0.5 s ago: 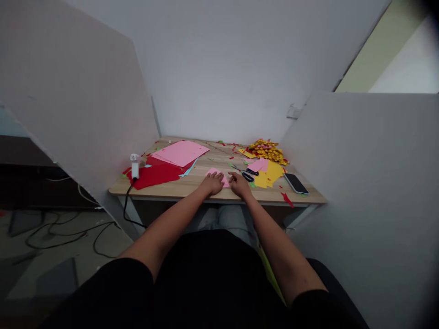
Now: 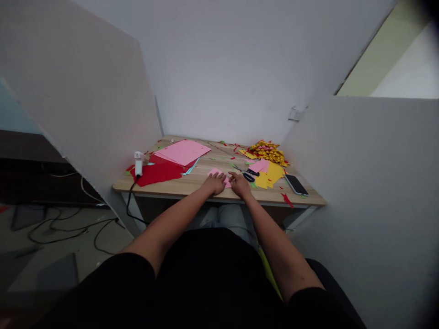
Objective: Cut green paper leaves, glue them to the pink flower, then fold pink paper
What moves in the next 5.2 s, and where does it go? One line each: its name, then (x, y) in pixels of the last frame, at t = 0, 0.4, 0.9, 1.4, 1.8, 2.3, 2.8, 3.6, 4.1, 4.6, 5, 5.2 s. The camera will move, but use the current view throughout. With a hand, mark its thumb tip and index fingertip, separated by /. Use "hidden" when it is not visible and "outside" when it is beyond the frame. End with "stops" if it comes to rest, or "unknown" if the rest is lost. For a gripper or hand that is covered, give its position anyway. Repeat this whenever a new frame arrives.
creased pink pentagon paper: (219, 176) (218, 176) (219, 176) (220, 185) (220, 188) (223, 191) (223, 192) (220, 187) (224, 191) (223, 192) (222, 186) (224, 188)

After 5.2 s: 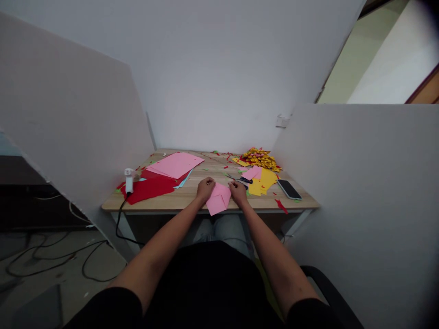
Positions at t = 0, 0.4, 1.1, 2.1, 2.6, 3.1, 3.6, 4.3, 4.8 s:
left hand: (217, 182)/(215, 180) (222, 189)/(220, 188) unknown

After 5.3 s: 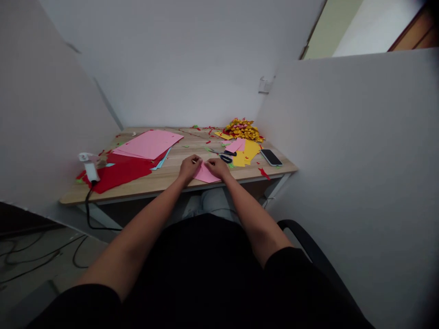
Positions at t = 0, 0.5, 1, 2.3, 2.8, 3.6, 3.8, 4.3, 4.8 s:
left hand: (201, 160)/(201, 161) (198, 159)/(199, 160) (199, 159)/(198, 161) (189, 153)/(188, 155) (196, 157)/(195, 159) (196, 156)/(194, 157) stops
right hand: (204, 164)/(207, 164) (204, 163)/(206, 163) (199, 159)/(200, 159) (210, 157)/(212, 155) (196, 156)/(198, 155) (204, 162)/(205, 159) (208, 162)/(210, 159) stops

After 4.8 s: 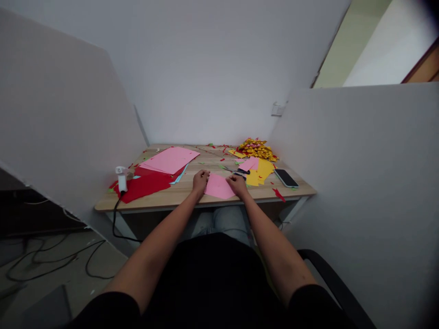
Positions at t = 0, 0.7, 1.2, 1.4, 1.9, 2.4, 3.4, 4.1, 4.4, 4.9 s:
creased pink pentagon paper: (219, 186) (224, 178) (215, 178) (215, 178) (222, 179) (219, 188) (219, 185) stops
left hand: (210, 171)/(209, 171) (215, 175)/(214, 174) (213, 174)/(213, 174) (213, 172)/(214, 173) (214, 183)/(216, 182) (212, 198)/(216, 192) (207, 194)/(212, 190) (211, 188)/(209, 191) (210, 189)/(208, 191) (212, 193)/(216, 190)
right hand: (225, 177)/(226, 174) (229, 174)/(232, 170) (217, 184)/(214, 175) (217, 184)/(215, 175) (227, 182)/(222, 180) (218, 201)/(216, 196) (219, 187)/(221, 189) stops

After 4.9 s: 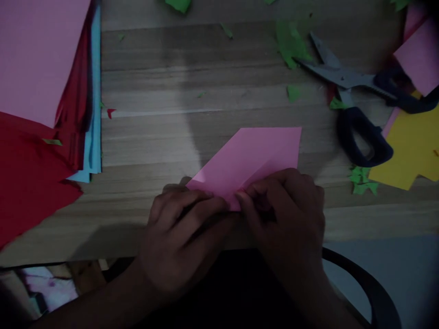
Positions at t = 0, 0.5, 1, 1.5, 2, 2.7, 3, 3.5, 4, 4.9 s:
creased pink pentagon paper: (247, 170) (247, 169) (243, 170) (245, 173) (266, 207) (252, 216) (247, 226) (254, 230) (251, 236) (250, 234)
left hand: (223, 223)/(237, 220) (231, 251)/(251, 233) (226, 237)/(255, 221) (223, 233)/(250, 214) (224, 249)/(234, 217) (231, 215)/(238, 206) (230, 217)/(233, 208) (228, 216)/(237, 208) (216, 213)/(236, 209) (215, 211)/(238, 208)
right hand: (242, 189)/(250, 200) (242, 189)/(250, 198) (248, 192)/(264, 187) (262, 222)/(252, 208) (256, 258)/(249, 246) (257, 187)/(272, 165) (234, 184)/(246, 176) (245, 189)/(258, 156) (262, 208)/(245, 210) (264, 212)/(248, 208)

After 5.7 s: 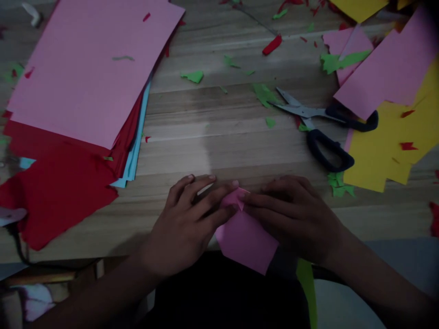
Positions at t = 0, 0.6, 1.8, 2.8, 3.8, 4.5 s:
creased pink pentagon paper: (245, 231) (246, 232) (249, 229) (242, 206) (249, 187) (252, 202)
left hand: (213, 214)/(236, 208) (216, 214)/(235, 207) (213, 216)/(241, 200) (238, 191)/(235, 168) unknown
right hand: (260, 213)/(243, 210) (257, 212)/(248, 208) (282, 221)/(274, 219) (251, 197)/(253, 187) (251, 171)/(256, 148) (242, 186)/(244, 160)

